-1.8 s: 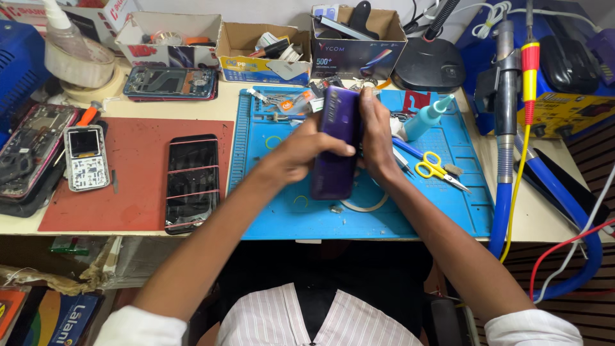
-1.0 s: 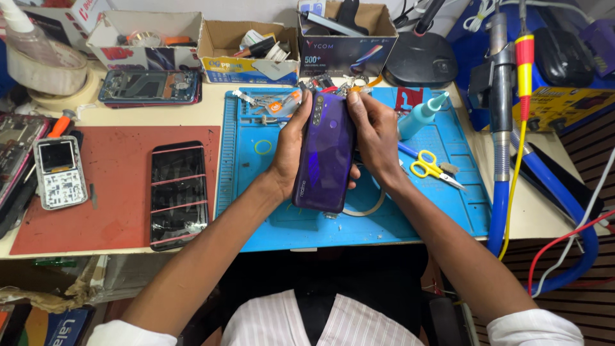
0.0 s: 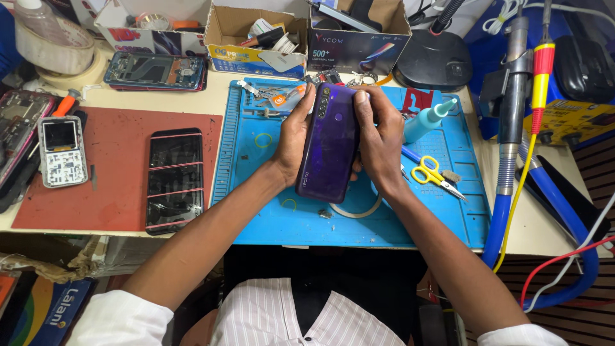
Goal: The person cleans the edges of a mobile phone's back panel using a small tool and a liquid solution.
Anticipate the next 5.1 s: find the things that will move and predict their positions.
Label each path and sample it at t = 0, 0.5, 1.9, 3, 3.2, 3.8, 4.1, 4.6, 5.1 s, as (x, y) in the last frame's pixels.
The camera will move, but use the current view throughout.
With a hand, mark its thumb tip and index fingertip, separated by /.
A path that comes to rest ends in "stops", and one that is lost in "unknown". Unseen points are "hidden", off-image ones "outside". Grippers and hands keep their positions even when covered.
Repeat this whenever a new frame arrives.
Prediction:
purple smartphone: (330, 143) (326, 143) (331, 146) (328, 146) (318, 138) (313, 118) (314, 116) (315, 114) (297, 109)
left hand: (305, 85)/(362, 121) (307, 85)/(357, 117) (305, 97)/(355, 118) (300, 96)/(355, 115) (287, 87)/(338, 106) (288, 91)/(302, 78) (291, 87)/(307, 75) (308, 95)/(317, 73) (304, 93)/(313, 87)
right hand: (360, 94)/(350, 96) (358, 91)/(347, 90) (353, 94)/(342, 92) (355, 91)/(335, 92) (355, 87)/(342, 77) (326, 116)/(323, 108) (329, 113)/(325, 108) (327, 116)/(325, 104) (336, 114)/(318, 106)

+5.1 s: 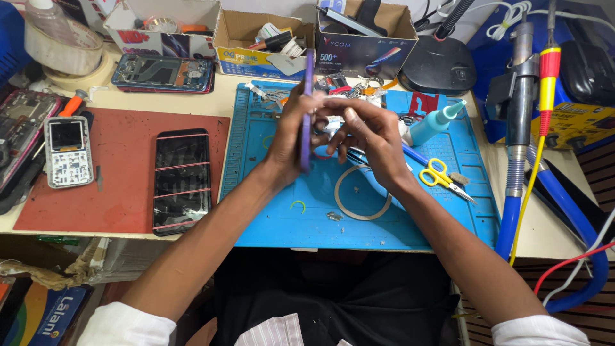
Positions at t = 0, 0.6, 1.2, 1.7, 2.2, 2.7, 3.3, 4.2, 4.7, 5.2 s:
purple smartphone: (307, 111) (311, 122) (305, 119) (310, 133) (308, 136) (323, 161) (320, 157) (319, 155) (308, 144) (314, 147)
flat metal pry tool: hidden hidden hidden (353, 113) (351, 104) (371, 106) (381, 95) (389, 89) (351, 112) (345, 132)
left hand: (317, 93)/(322, 89) (301, 105)/(326, 76) (307, 98)/(324, 77) (306, 94)/(322, 75) (305, 98)/(323, 77) (322, 118)/(346, 102) (328, 121)/(342, 92) (342, 128)/(338, 115) (326, 112)/(319, 79) (342, 127)/(331, 82)
right hand: (350, 114)/(330, 107) (349, 110)/(342, 126) (346, 143)/(344, 128) (348, 141)/(344, 127) (355, 103)/(362, 100) (376, 82)/(383, 78) (387, 86)/(372, 68) (380, 90)/(368, 87) (349, 130)/(351, 153) (365, 100)/(354, 135)

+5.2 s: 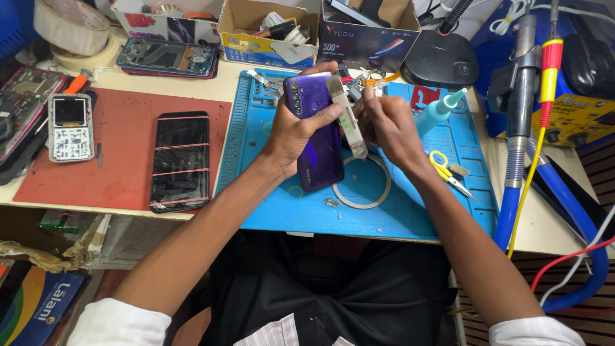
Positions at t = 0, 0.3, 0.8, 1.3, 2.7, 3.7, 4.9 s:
purple smartphone: (315, 131) (313, 132) (313, 134) (313, 132) (318, 139) (329, 141) (329, 144)
flat metal pry tool: (346, 116) (347, 118) (343, 119) (343, 117) (354, 104) (403, 93) (398, 101)
left hand: (344, 111)/(334, 67) (344, 114)/(332, 72) (340, 112)/(330, 75) (337, 109)/(327, 74) (343, 114)/(336, 77) (340, 107)/(343, 81) (348, 117)/(349, 81)
right hand: (366, 86)/(354, 122) (354, 99)/(348, 95) (372, 84)/(367, 112) (347, 117)/(356, 129) (354, 104)/(357, 114) (377, 91)/(375, 84) (364, 101)/(371, 93)

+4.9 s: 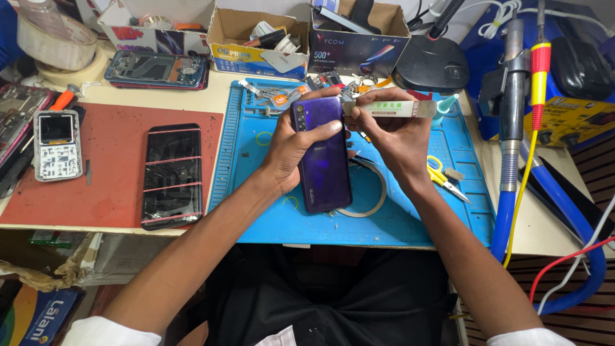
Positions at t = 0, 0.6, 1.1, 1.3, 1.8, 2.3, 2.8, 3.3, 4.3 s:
purple smartphone: (322, 154) (321, 157) (319, 158) (319, 158) (317, 157) (319, 156) (313, 147) stops
flat metal pry tool: (389, 109) (392, 105) (387, 109) (387, 110) (385, 112) (384, 109) (360, 88) (352, 89) (354, 87)
teal squeeze bottle: (441, 111) (441, 111) (441, 111) (441, 111) (441, 111) (441, 111) (441, 111) (441, 111) (366, 105)
left hand: (339, 127)/(340, 90) (339, 121)/(341, 99) (337, 121)/(339, 100) (336, 120)/(337, 101) (333, 119)/(333, 99) (331, 115)/(332, 107) (315, 103)/(317, 100) (311, 103)/(311, 100) (310, 104)/(311, 100)
right hand: (355, 110)/(363, 102) (359, 109)/(365, 98) (357, 114)/(361, 104) (356, 115)/(359, 107) (352, 121)/(357, 111) (351, 119)/(354, 96) (393, 86)/(384, 112) (407, 95)/(465, 52) (360, 118)/(372, 89)

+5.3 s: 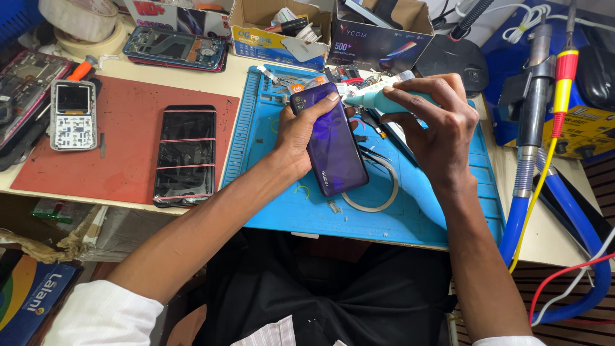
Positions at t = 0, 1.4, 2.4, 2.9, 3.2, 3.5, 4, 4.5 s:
flat metal pry tool: (379, 86) (389, 72) (387, 75) (397, 97) (399, 104) (398, 105) (397, 108) (404, 115)
teal squeeze bottle: (388, 99) (448, 95) (451, 119) stops
left hand: (336, 97)/(335, 95) (334, 87)/(339, 86) (334, 88)/(338, 87) (344, 103)/(346, 97) (346, 100)/(348, 95) (348, 100)/(351, 100) (344, 95)/(348, 94) (348, 96)/(356, 101)
right hand: (385, 114)/(387, 91) (435, 94)/(461, 73) (384, 95)/(389, 108) (368, 102)/(364, 99) (368, 113)/(366, 110) (367, 117)/(365, 112) (366, 110)/(360, 112) (372, 112)/(367, 111)

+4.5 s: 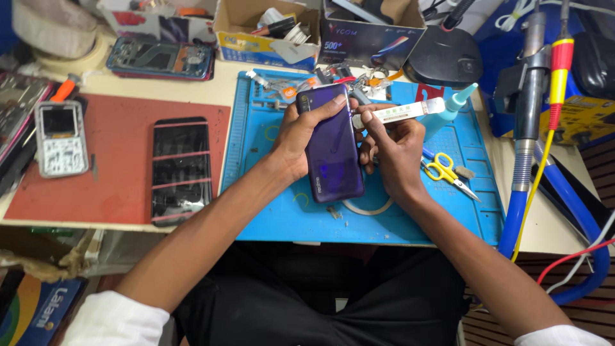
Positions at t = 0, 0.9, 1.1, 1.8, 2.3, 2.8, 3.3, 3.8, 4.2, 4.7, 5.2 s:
purple smartphone: (331, 143) (329, 145) (328, 145) (324, 149) (319, 150) (319, 148) (322, 149) (322, 143) (322, 142) (320, 145) (324, 142)
flat metal pry tool: (399, 113) (401, 115) (399, 115) (392, 118) (387, 118) (388, 118) (391, 113) (388, 110) (390, 109) (389, 112) (392, 105)
left hand: (340, 98)/(349, 103) (341, 101)/(344, 101) (339, 100)/(347, 104) (336, 109)/(342, 109) (331, 110)/(336, 109) (332, 109)/(333, 103) (338, 109)/(338, 109) (336, 100)/(334, 96) (334, 100)/(333, 98) (332, 106)/(335, 101) (339, 99)/(340, 99)
right hand: (366, 113)/(360, 111) (363, 117)/(357, 116) (362, 117)/(356, 116) (359, 121)/(352, 120) (354, 123)/(348, 121) (351, 130)/(347, 126) (354, 122)/(352, 118) (353, 116)/(349, 110) stops

